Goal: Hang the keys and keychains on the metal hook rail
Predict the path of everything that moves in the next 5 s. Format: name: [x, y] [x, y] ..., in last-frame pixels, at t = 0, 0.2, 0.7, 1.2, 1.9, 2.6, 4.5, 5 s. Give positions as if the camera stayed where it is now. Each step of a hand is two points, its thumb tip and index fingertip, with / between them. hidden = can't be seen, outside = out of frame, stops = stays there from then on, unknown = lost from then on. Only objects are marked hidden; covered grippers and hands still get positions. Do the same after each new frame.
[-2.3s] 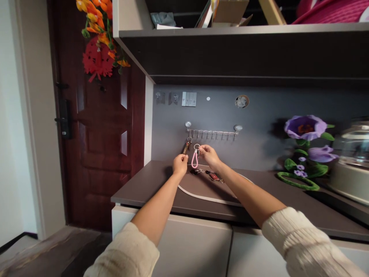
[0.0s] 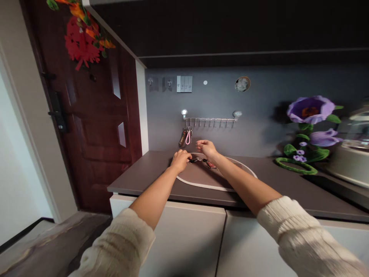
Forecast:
black-headed keys on a ring: [191, 160] [191, 160] [190, 160] [192, 160] [192, 160] [194, 158] hidden [196, 134]
left hand: [188, 160]/[192, 160] [188, 161]/[193, 162] [188, 162]/[189, 164] [190, 159]/[190, 162] [191, 152]/[192, 154] [193, 151]/[193, 153] [189, 153]/[189, 157] [188, 153]/[188, 158]
right hand: [197, 145]/[197, 143] [200, 150]/[199, 149] [203, 156]/[200, 155] [200, 157]/[197, 157] [196, 160]/[195, 159] [196, 155]/[196, 156] unknown

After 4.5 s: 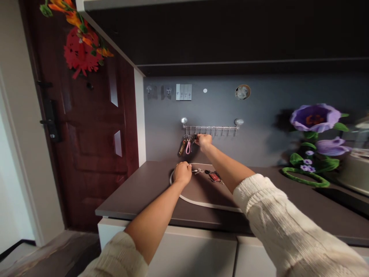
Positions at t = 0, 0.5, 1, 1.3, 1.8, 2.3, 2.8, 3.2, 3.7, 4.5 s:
small silver keys on a ring: [197, 171] [197, 171] [197, 171] [197, 171] [197, 171] [198, 170] [197, 171] [199, 164] [201, 165] [206, 160]
left hand: [190, 164]/[190, 169] [189, 165]/[189, 169] [189, 165]/[189, 169] [189, 167]/[189, 169] [193, 166]/[195, 165] [194, 170]/[195, 172] [192, 162]/[194, 164] [193, 159]/[196, 160] [195, 158]/[197, 158] [204, 165]/[203, 163]

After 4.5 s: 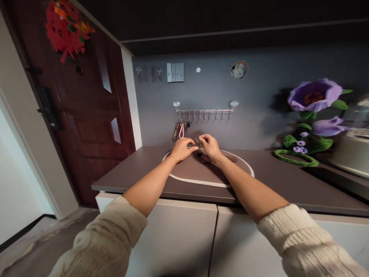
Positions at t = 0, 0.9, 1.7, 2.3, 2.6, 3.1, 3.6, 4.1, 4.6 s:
small silver keys on a ring: [198, 142] [198, 131] [194, 124] [194, 126] stops
left hand: [196, 147]/[195, 145] [191, 146]/[193, 149] [191, 146]/[192, 149] [191, 146]/[192, 149] [191, 146]/[192, 149] [192, 150]/[194, 151] [195, 154]/[199, 155] [192, 154]/[192, 157] [192, 148]/[193, 150]
right hand: [200, 138]/[198, 139] [200, 125]/[199, 125] [199, 119]/[196, 119] [198, 121]/[196, 121] [199, 122]/[197, 123] [204, 131]/[202, 132] [206, 144]/[203, 144] [204, 147]/[202, 147] [202, 149]/[200, 149]

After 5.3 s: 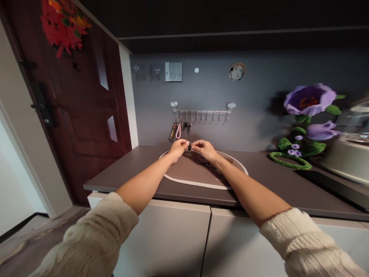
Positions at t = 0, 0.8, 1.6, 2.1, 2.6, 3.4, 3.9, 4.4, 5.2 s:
small black-headed key: [190, 148] [193, 146] [198, 126] stops
left hand: [190, 142]/[189, 144] [192, 142]/[192, 142] [192, 149]/[193, 152] [192, 150]/[194, 153] [192, 150]/[193, 152] [191, 151]/[192, 153] [191, 151]/[193, 153] [205, 160]/[207, 161] [207, 162]/[207, 165]
right hand: [192, 146]/[192, 146] [195, 143]/[195, 144] [200, 122]/[200, 125] [199, 119]/[199, 119] [199, 121]/[199, 120] [200, 124]/[200, 124] [202, 127]/[202, 127] [209, 142]/[208, 142] [214, 151]/[211, 150]

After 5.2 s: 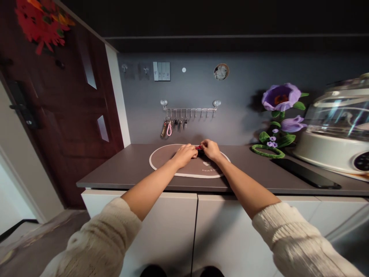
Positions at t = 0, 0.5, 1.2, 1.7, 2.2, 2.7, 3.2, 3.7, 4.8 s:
shiny silver key on a ring: hidden [194, 151] [190, 148] [192, 148] [192, 139] [193, 120] [191, 122] stops
left hand: [196, 156]/[196, 158] [192, 149]/[194, 150] [188, 143]/[189, 144] [188, 143]/[190, 144] [185, 140]/[187, 142] [184, 141]/[187, 144] stops
right hand: [202, 146]/[200, 145] [198, 148]/[195, 147] [191, 148]/[191, 146] [193, 144]/[193, 145] [195, 136]/[195, 137] [194, 116]/[195, 119] [193, 117]/[192, 118] [193, 122]/[192, 122] [195, 133]/[195, 132]

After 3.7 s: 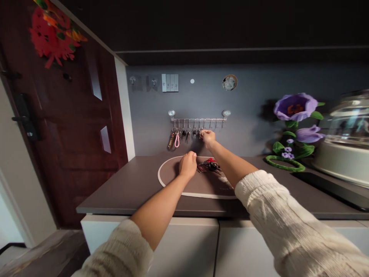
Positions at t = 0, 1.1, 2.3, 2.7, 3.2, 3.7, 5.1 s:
keychain with red tag: [201, 168] [201, 168] [201, 168] [204, 168] [208, 158] [209, 159] [201, 163]
left hand: [194, 154]/[197, 158] [196, 156]/[199, 159] [200, 155]/[201, 156] [203, 158]/[204, 158] [210, 160]/[209, 160] [208, 157]/[207, 158] [200, 148]/[201, 151]
right hand: [202, 133]/[201, 133] [205, 145]/[205, 144] [211, 155]/[209, 157] [211, 148]/[210, 152] [211, 143]/[211, 146] [212, 141]/[211, 144] [205, 150]/[203, 150]

